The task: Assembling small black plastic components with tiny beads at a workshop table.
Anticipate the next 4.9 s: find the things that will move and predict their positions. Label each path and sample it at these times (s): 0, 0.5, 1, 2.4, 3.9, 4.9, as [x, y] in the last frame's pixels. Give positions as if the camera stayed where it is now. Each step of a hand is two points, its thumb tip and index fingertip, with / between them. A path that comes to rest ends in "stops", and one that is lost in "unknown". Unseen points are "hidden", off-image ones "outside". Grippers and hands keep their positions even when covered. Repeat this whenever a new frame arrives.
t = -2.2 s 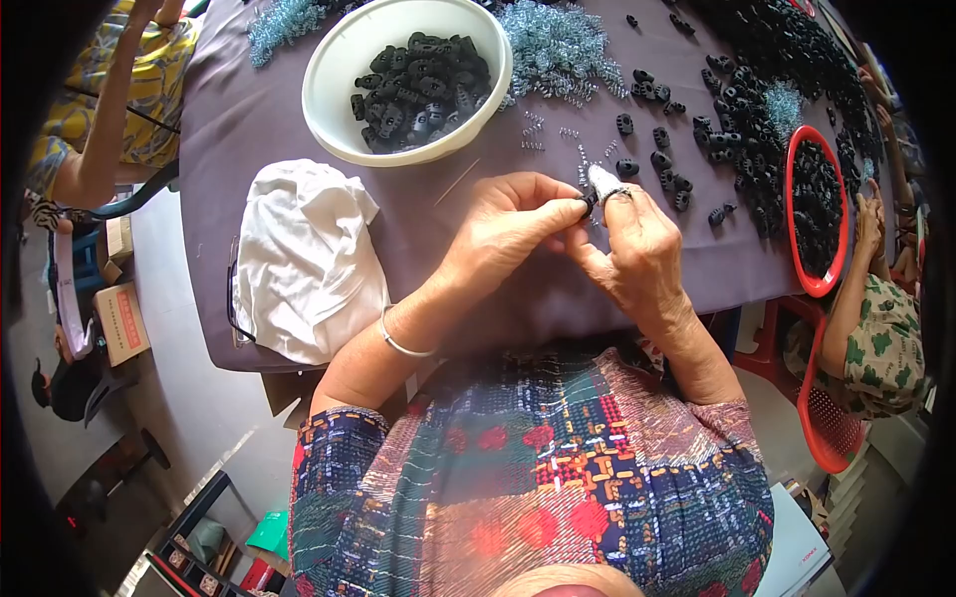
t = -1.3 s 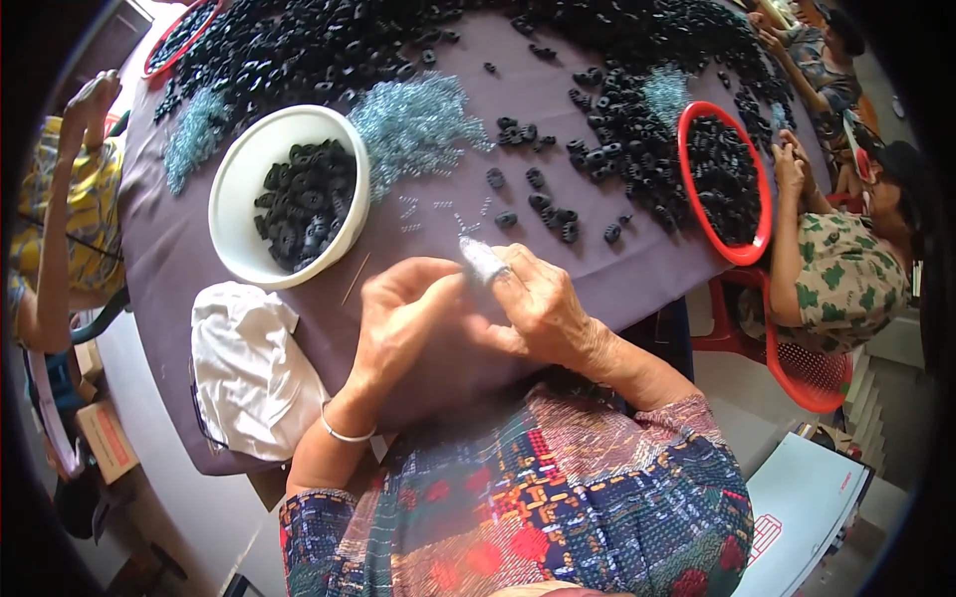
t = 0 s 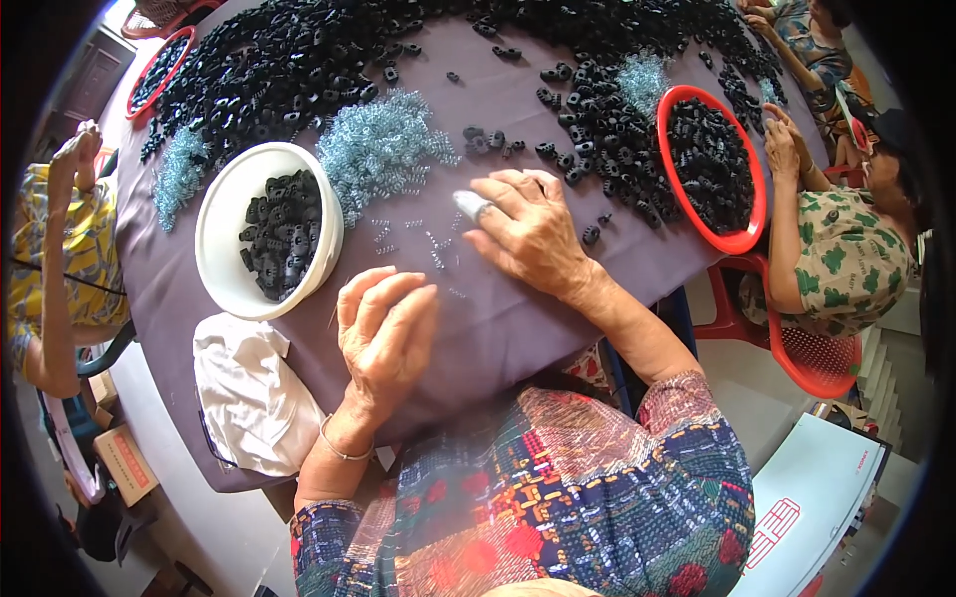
black plastic cord lock: hidden hidden hidden [517, 207] [462, 296] [466, 297]
left hand: [423, 305]/[428, 292] [424, 303]/[426, 290] [427, 305]/[428, 288] [427, 289]/[425, 270] [452, 308]/[466, 292] [456, 305]/[462, 302]
right hand: [473, 237]/[464, 199] [527, 229]/[517, 213] [529, 212]/[517, 197] [546, 243]/[542, 228] [471, 318]/[467, 293] [531, 257]/[520, 233]

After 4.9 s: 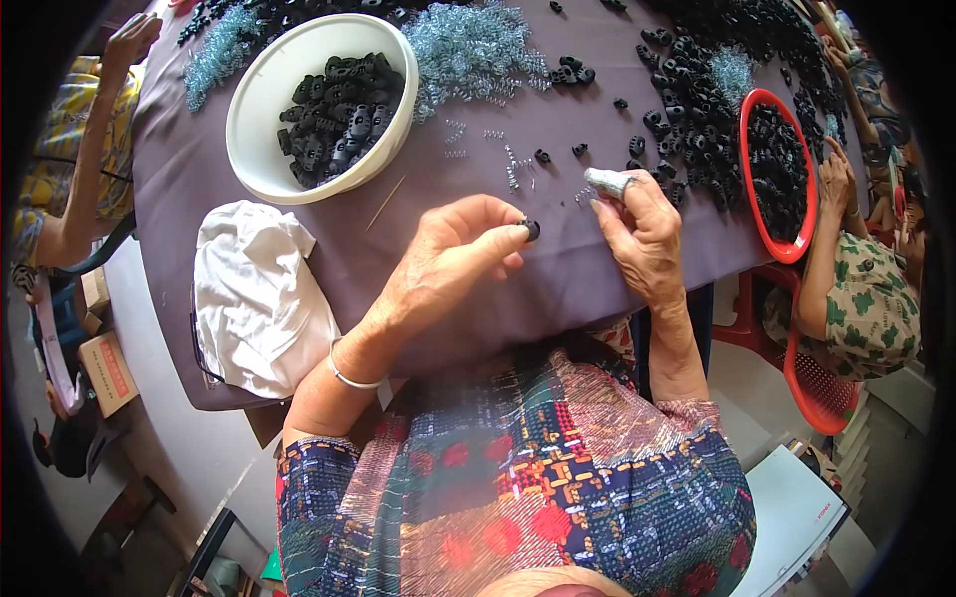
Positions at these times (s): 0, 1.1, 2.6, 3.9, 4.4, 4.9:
small metal spring: [584, 196] [559, 215] hidden hidden hidden hidden
small black plastic plunger: [580, 149] [580, 149] [580, 149] [551, 216] stops
right hand: [601, 206]/[597, 178] [565, 226]/[576, 210] [611, 205]/[617, 181] [559, 218]/[554, 190] stops

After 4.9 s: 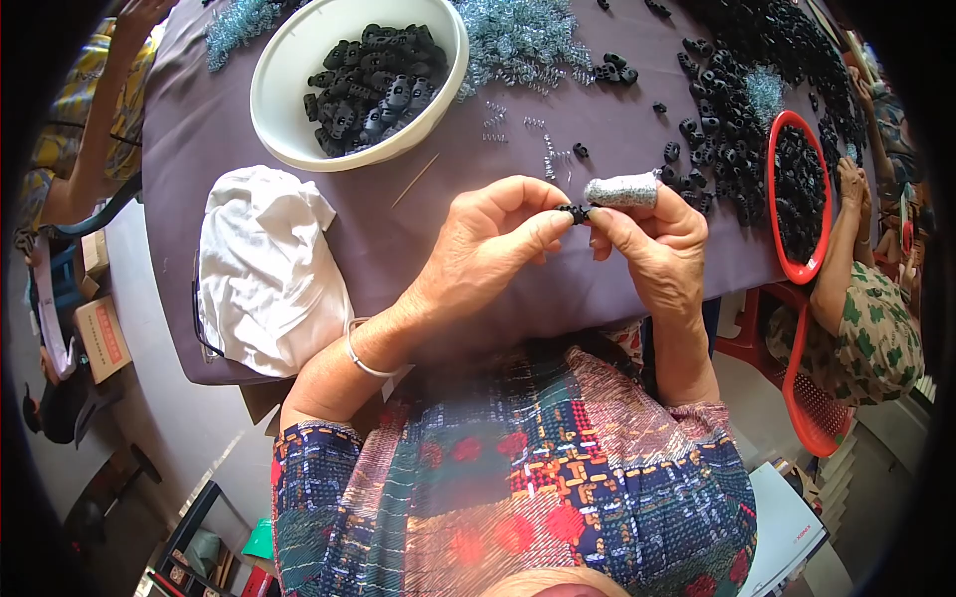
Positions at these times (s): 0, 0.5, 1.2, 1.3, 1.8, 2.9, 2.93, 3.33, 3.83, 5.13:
black plastic cord lock: [572, 213] [568, 210] [546, 199] [541, 191] [535, 168] [534, 162] [533, 162] [536, 169] [541, 179] [550, 200]
small black plastic plunger: [584, 213] [578, 212] [557, 199] [550, 191] [545, 169] [549, 157] [548, 155] hidden hidden hidden
left hand: [563, 220]/[567, 210] [561, 218]/[561, 213] [545, 208]/[546, 196] [538, 203]/[539, 190] unknown
right hand: [595, 218]/[590, 190] [589, 215]/[585, 195] [564, 206]/[564, 192] [558, 201]/[558, 189] [551, 176]/[551, 163] [549, 172]/[550, 147] [550, 173]/[552, 145] [539, 195]/[552, 146] [542, 199]/[554, 153] [538, 216]/[557, 189]

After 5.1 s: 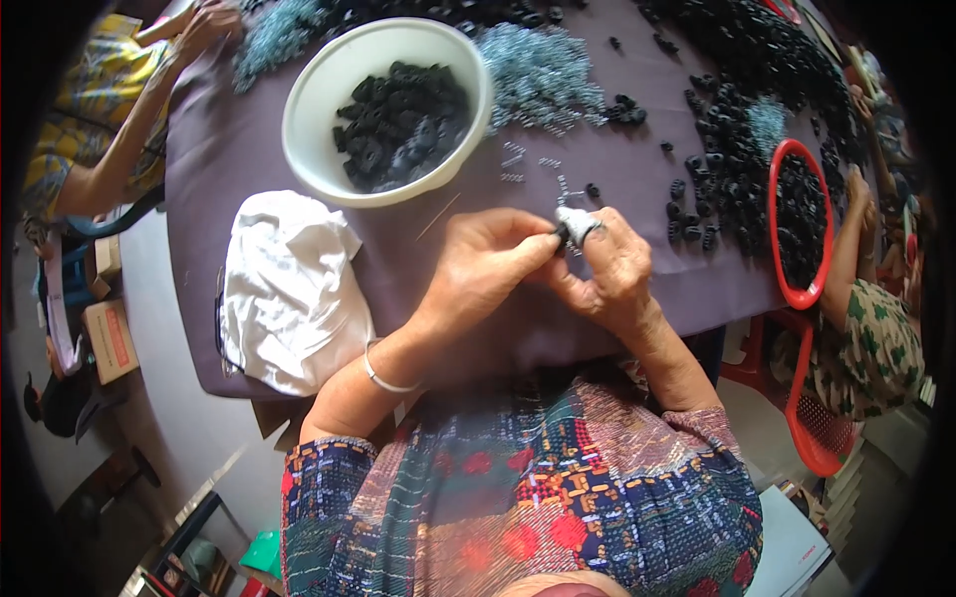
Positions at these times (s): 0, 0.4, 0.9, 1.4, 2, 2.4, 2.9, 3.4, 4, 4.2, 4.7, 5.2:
black plastic cord lock: [560, 236] [486, 188] hidden hidden hidden hidden hidden hidden hidden hidden hidden hidden
black plastic cord lock: hidden hidden hidden hidden hidden hidden hidden hidden [636, 190] [600, 227] [565, 233] [560, 234]
small metal spring: hidden [569, 249] [569, 249] [569, 249] [569, 249] [569, 249] [569, 249] [569, 249] [569, 249] [569, 249] [569, 249] [596, 228]
small cluster of black plastic parts: [624, 112] [624, 112] [624, 112] [613, 115] [645, 160] [668, 198] [668, 198] hidden hidden hidden hidden hidden
left hand: [551, 239]/[556, 240] [476, 196]/[481, 174] [423, 150]/[408, 131] [429, 150]/[418, 134] [511, 206]/[519, 189] [528, 218]/[532, 196] [540, 244]/[542, 226] [544, 246]/[546, 231] [552, 241]/[555, 223] [569, 251]/[560, 228] [562, 248]/[562, 232] [555, 245]/[554, 230]
right hand: [548, 251]/[567, 226] [656, 208]/[670, 184] [618, 174]/[626, 161] [616, 128]/[616, 103] [618, 194]/[622, 182] [572, 261]/[579, 239] [617, 233]/[627, 213] [645, 198]/[652, 179] [636, 208]/[646, 169] [599, 240]/[616, 203] [619, 234]/[629, 221] [609, 235]/[617, 228]

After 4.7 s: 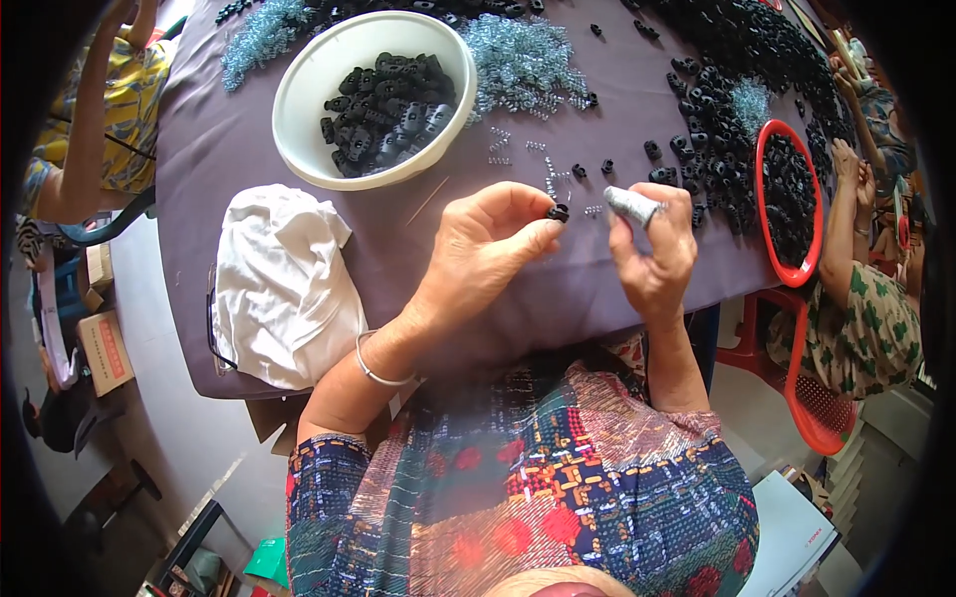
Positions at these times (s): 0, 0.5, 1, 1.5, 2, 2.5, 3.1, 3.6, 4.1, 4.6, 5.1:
black plastic cord lock: [557, 213] [553, 215] [560, 224] [567, 226] [567, 226] [562, 226] [564, 224] [564, 221] [568, 231] [562, 228] [560, 226]
small black plastic plunger: [580, 172] [580, 172] [580, 172] [580, 172] [580, 172] [580, 172] [585, 187] [590, 201] [580, 229] [574, 227] [570, 225]
left hand: [555, 227]/[554, 213] [547, 226]/[546, 213] [552, 234]/[552, 213] [564, 236]/[568, 223] [564, 233]/[565, 226] [559, 235]/[562, 225] [558, 234]/[561, 224] [562, 233]/[562, 222] [564, 243]/[564, 232] [558, 238]/[558, 225] [557, 237]/[556, 222]
right hand: [611, 215]/[620, 201] [602, 218]/[608, 210] [591, 231]/[590, 213] [601, 240]/[598, 202] [594, 247]/[602, 189] [625, 187]/[625, 164] [585, 178]/[578, 161] [594, 211]/[596, 185] [592, 228]/[584, 206] [585, 226]/[577, 205] [581, 228]/[575, 209]

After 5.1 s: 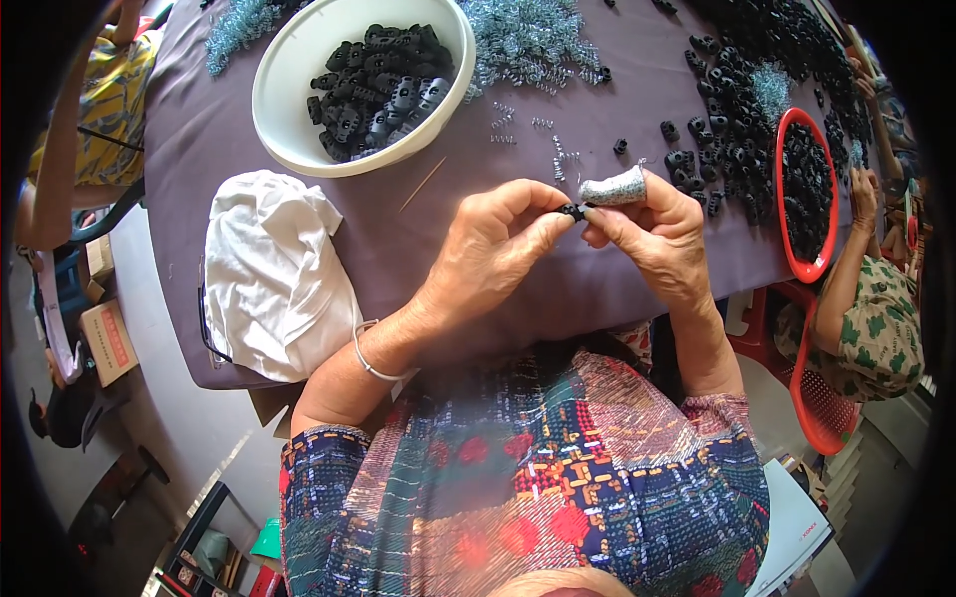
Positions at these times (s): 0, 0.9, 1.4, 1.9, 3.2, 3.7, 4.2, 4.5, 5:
black plastic cord lock: [569, 210] [554, 195] [560, 187] [562, 200] [549, 178] [401, 99] hidden hidden hidden
small black plastic plunger: [580, 210] [561, 196] [573, 180] hidden hidden hidden hidden hidden hidden
small black plastic plunger: [603, 75] [603, 75] [603, 75] [603, 75] [603, 75] [603, 75] [604, 120] [604, 146] [602, 144]
left hand: [566, 223]/[565, 206] [549, 208]/[546, 187] [557, 200]/[556, 191] [557, 209]/[555, 208] [528, 190]/[527, 170] [398, 115]/[383, 96] [419, 123]/[401, 96] [548, 220]/[549, 211] [541, 218]/[540, 204]
right hand: [592, 214]/[586, 193] [573, 203]/[570, 188] [576, 215]/[582, 157] [560, 226]/[575, 187] [609, 202]/[622, 175] [609, 161]/[623, 144] [585, 136]/[585, 96] [602, 212]/[582, 181] [598, 197]/[605, 180]

